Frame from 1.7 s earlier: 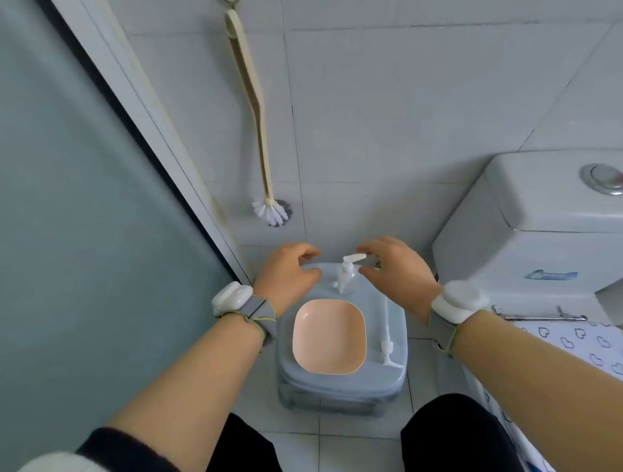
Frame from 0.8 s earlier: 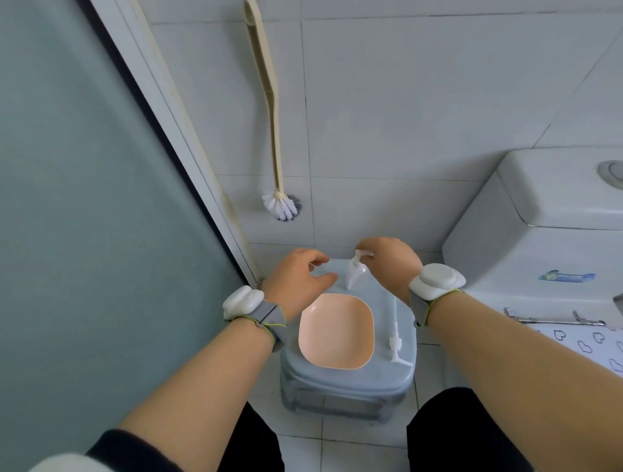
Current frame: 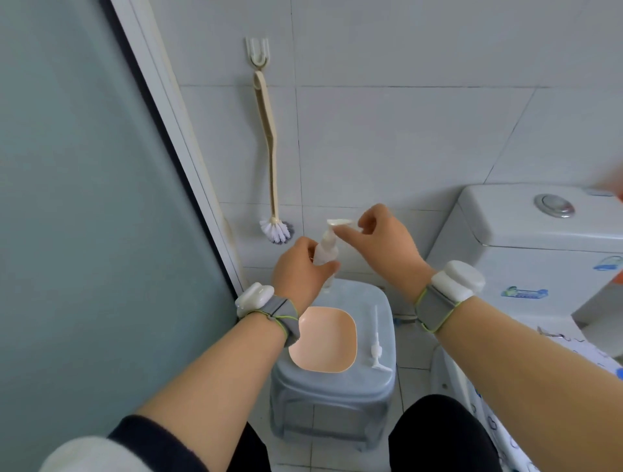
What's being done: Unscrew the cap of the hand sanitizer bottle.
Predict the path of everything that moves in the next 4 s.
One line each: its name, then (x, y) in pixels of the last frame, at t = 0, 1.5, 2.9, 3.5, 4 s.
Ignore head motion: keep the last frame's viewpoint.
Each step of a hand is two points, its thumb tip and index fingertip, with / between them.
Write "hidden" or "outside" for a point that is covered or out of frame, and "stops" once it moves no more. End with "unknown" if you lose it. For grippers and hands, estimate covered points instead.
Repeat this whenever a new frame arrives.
small clear plastic bottle: (326, 256) (329, 265) (326, 273) stops
white pump head with tube: (331, 232) (341, 238) (341, 259) stops
left hand: (339, 261)/(321, 253) (345, 274)/(333, 255) (337, 281)/(326, 267) stops
right hand: (337, 227)/(358, 228) (334, 250)/(357, 249) (324, 227)/(348, 217) (325, 227)/(348, 258) (325, 253)/(343, 231)

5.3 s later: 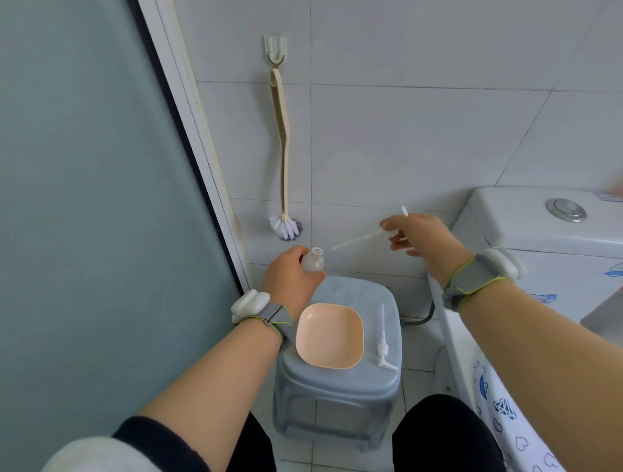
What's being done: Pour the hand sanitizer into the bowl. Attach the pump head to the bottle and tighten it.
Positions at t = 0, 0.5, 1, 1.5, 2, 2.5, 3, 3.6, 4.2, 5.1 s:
small clear plastic bottle: (311, 263) (308, 273) (309, 271) (325, 262) (340, 269) (341, 266) (335, 264) (322, 264) (318, 271) (341, 279)
white pump head with tube: (391, 228) (345, 305) (335, 335) (338, 344) stops
white pump head with tube: (382, 348) (382, 348) (382, 348) (382, 348) (382, 348) (382, 348) (386, 338) (389, 228) (368, 227) (353, 258)
left hand: (322, 270)/(315, 259) (320, 280)/(312, 267) (320, 278)/(312, 265) (334, 270)/(329, 260) (350, 277)/(345, 266) (351, 273)/(346, 263) (345, 272)/(340, 260) (335, 271)/(324, 262) (328, 279)/(323, 268) (352, 287)/(347, 272)
right hand: (384, 226)/(383, 229) (346, 314)/(348, 311) (345, 334)/(343, 330) (354, 317)/(353, 321) (376, 321)/(372, 324) (380, 345)/(389, 338) (390, 340)/(389, 336) (382, 228)/(379, 226) (361, 224)/(369, 227) (357, 267)/(346, 259)

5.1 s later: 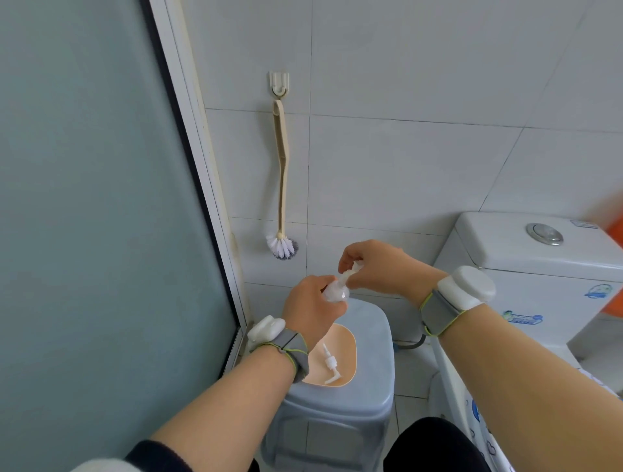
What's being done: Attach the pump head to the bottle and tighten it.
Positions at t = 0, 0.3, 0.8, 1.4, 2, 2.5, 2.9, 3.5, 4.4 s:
left hand: (345, 300)/(341, 287) (347, 302)/(344, 289) (351, 306)/(349, 299) (345, 305)/(342, 293) (350, 302)/(348, 295) (348, 297)/(347, 285) (353, 295)/(351, 286) (356, 291)/(352, 283) (356, 295)/(355, 279)
right hand: (351, 280)/(340, 272) (348, 281)/(338, 274) (344, 288)/(346, 283) (363, 285)/(342, 266) (335, 287)/(341, 278) (336, 280)/(332, 269) (337, 278)/(338, 263) stops

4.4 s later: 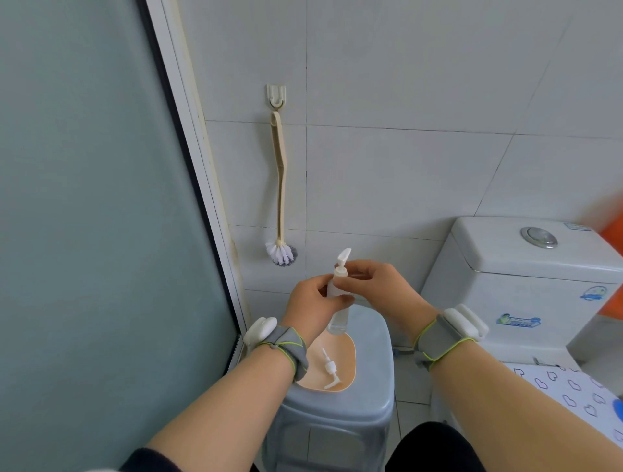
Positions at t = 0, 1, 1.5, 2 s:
small clear plastic bottle: (338, 307) (341, 290) (339, 302) (339, 304)
white pump head with tube: (341, 270) (349, 272) (343, 288) (341, 293)
left hand: (352, 299)/(351, 283) (334, 295)/(336, 270) (330, 304)/(341, 291) (328, 309)/(339, 293)
right hand: (334, 280)/(332, 273) (340, 274)/(343, 279) (340, 289)/(343, 290) (340, 299)/(343, 292)

